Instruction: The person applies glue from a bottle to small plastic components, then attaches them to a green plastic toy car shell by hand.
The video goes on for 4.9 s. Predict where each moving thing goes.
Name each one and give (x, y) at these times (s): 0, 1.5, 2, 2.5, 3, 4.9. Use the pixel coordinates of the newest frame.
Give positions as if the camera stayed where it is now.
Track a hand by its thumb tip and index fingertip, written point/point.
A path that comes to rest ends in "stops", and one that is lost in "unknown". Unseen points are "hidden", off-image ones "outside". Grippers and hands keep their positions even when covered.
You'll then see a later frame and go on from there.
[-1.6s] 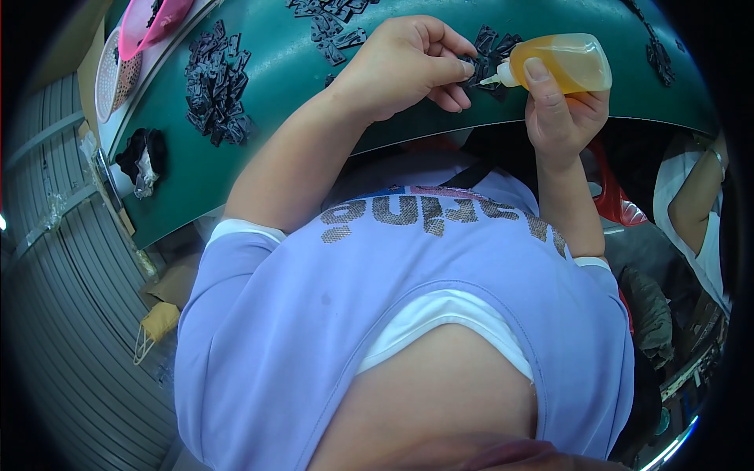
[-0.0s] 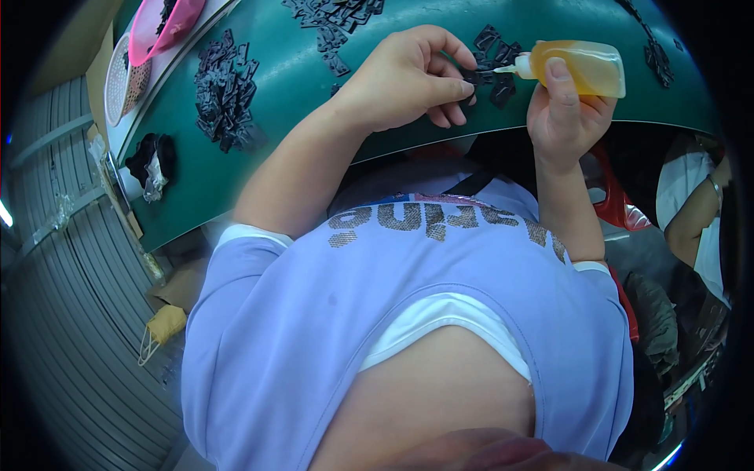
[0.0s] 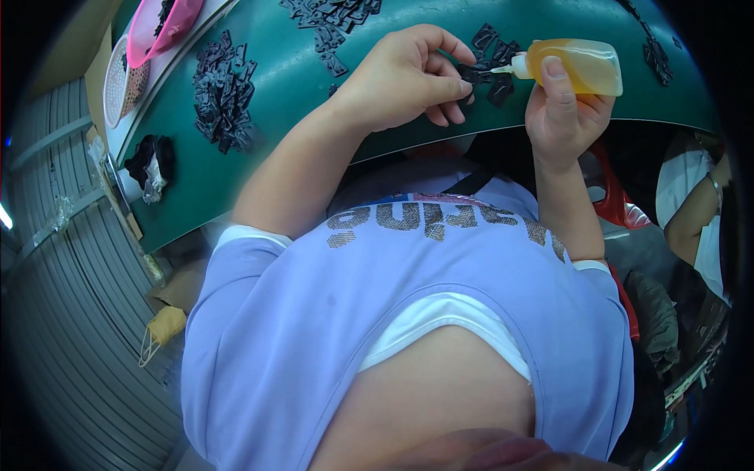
glue bottle with amber liquid: (570, 67) (550, 71) (594, 67) (580, 61) (571, 60) (541, 66)
small black plastic piece: (475, 75) hidden (482, 60) hidden hidden hidden
small black plastic piece: (335, 66) (335, 66) (335, 66) (333, 56) (469, 71) (471, 76)
right hand: (555, 70)/(574, 61) (530, 85)/(548, 57) (584, 65)/(591, 51) (567, 58)/(579, 49) (557, 61)/(573, 48) (521, 73)/(542, 51)

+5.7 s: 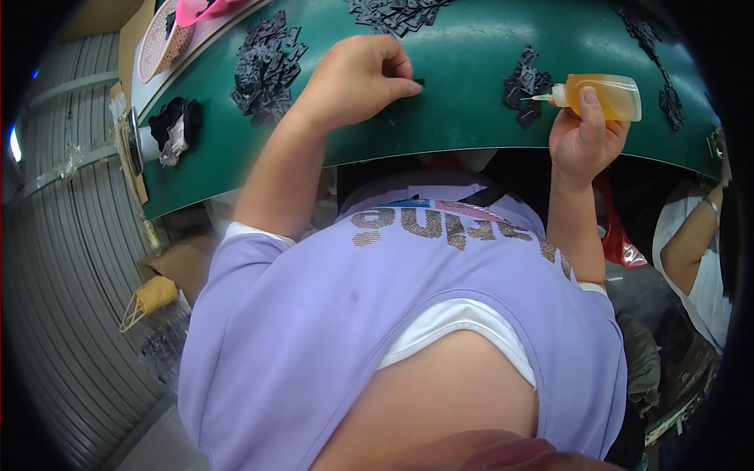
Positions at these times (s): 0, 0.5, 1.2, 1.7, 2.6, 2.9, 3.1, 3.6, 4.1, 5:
glue bottle with amber liquid: (598, 97) (586, 93) (577, 92) (581, 100) (582, 95) (597, 96) (592, 92) (591, 94) (581, 96) (579, 94)
small black plastic piece: (418, 85) (500, 94) (503, 97) (498, 96) (499, 95) (492, 83) (492, 83) (492, 83) hidden hidden
small black plastic piece: hidden hidden hidden hidden hidden hidden hidden (415, 42) (493, 96) (496, 100)
left hand: (412, 85)/(406, 71) (496, 94)/(496, 84) (499, 102)/(499, 91) (498, 93)/(499, 87) (498, 89)/(498, 82) (456, 46)/(439, 36) (392, 36)/(360, 25) (420, 36)/(408, 31) (492, 100)/(492, 90) (495, 104)/(494, 96)
right hand: (591, 93)/(599, 84) (571, 93)/(588, 82) (558, 92)/(577, 78) (569, 102)/(587, 89) (564, 95)/(580, 83) (588, 94)/(598, 84) (579, 89)/(592, 80) (576, 95)/(590, 83) (559, 98)/(585, 83) (556, 95)/(576, 81)

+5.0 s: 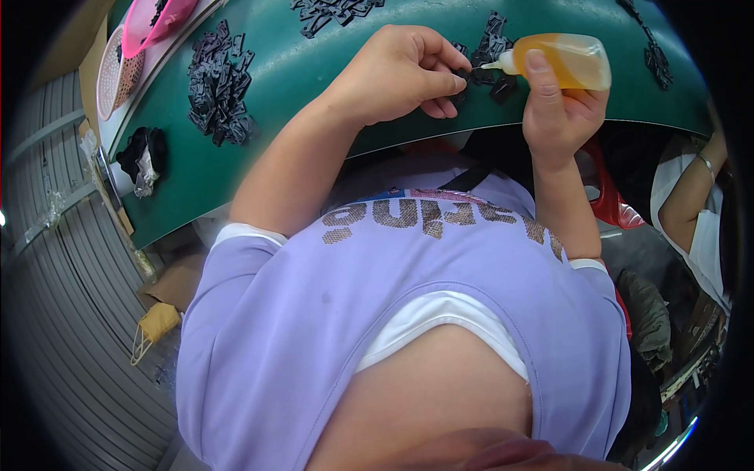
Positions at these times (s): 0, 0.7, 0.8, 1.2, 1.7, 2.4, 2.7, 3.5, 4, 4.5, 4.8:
glue bottle with amber liquid: (558, 61) (543, 68) (541, 68) (577, 66) (572, 60) (572, 65) (561, 65) (552, 63) (551, 69) (543, 68) (575, 65)
small black plastic piece: hidden hidden hidden hidden hidden (442, 47) (465, 76) (464, 76) (464, 77) (465, 76) (460, 42)
left hand: (464, 82)/(463, 72) (466, 73)/(464, 66) (466, 73)/(464, 66) (465, 66)/(467, 58) outside (438, 54)/(440, 36) (460, 76)/(462, 68) unknown
right hand: (532, 64)/(553, 47) (520, 81)/(537, 55) (517, 80)/(537, 51) (563, 64)/(573, 52) (559, 60)/(570, 47) (553, 66)/(568, 52) (538, 68)/(555, 52) (529, 68)/(551, 49) (533, 78)/(546, 54) (520, 80)/(537, 55) (558, 65)/(570, 51)

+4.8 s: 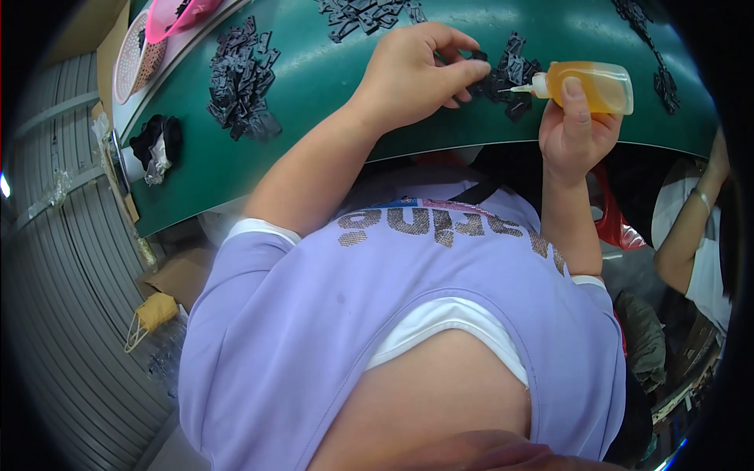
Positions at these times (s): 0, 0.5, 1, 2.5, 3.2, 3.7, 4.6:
glue bottle with amber liquid: (587, 87) (578, 82) (577, 83) (571, 86) (571, 91) (567, 92) (586, 88)
left hand: (478, 66)/(472, 55) (434, 16)/(417, 17) (437, 48)/(419, 39) (488, 101)/(486, 90) unknown
right hand: (571, 87)/(583, 74) (563, 85)/(579, 71) (554, 87)/(581, 67) (554, 91)/(571, 75) (553, 99)/(567, 76) (550, 100)/(566, 78) (574, 88)/(586, 73)

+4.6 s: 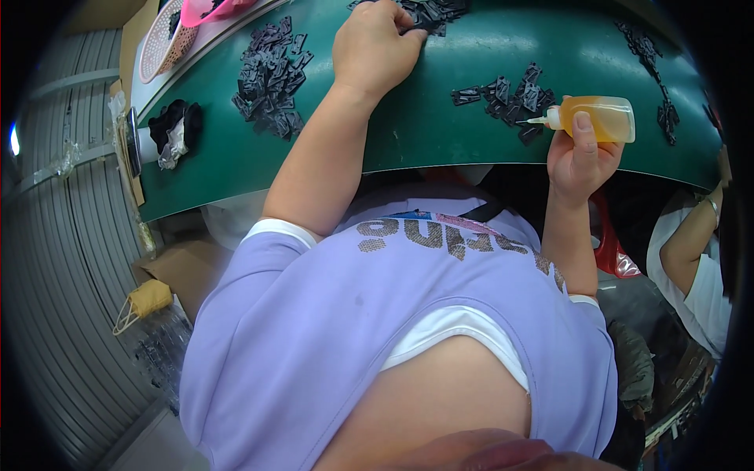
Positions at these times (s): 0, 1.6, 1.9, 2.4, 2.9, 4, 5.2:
glue bottle with amber liquid: (594, 119) (583, 119) (590, 119) (577, 121) (576, 120) (600, 114) (580, 114)
small black plastic piece: hidden hidden hidden hidden hidden (489, 87) (506, 118)
left hand: (420, 30)/(403, 23) (503, 126)/(504, 116) (504, 125)/(504, 115) (507, 117)/(506, 111) unknown
right hand: (583, 119)/(594, 105) (569, 121)/(587, 109) (573, 119)/(591, 111) (562, 129)/(577, 109) (561, 132)/(576, 111) (593, 118)/(600, 103) (564, 116)/(581, 104)

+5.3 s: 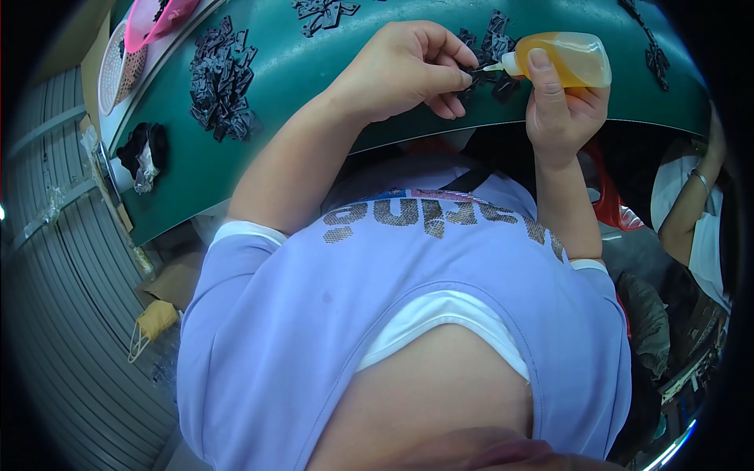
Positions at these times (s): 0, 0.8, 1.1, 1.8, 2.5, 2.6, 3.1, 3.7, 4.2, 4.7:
glue bottle with amber liquid: (560, 60) (555, 67) (552, 67) (585, 61) (584, 61) (584, 61) (566, 61) (562, 60) (557, 67) (553, 67)
small black plastic piece: hidden hidden hidden hidden outside (423, 16) (472, 76) stops
left hand: (471, 79)/(471, 65) (471, 70)/(470, 59) (471, 71)/(470, 59) outside outside (420, 12)/(427, 7) (471, 81)/(473, 68) stops
right hand: (539, 63)/(557, 48) (538, 80)/(554, 56) (533, 78)/(549, 53) (577, 60)/(585, 47) (576, 64)/(581, 47) (574, 64)/(580, 48) (548, 66)/(566, 51) (543, 65)/(559, 48) (543, 78)/(557, 58) (536, 80)/(550, 56)

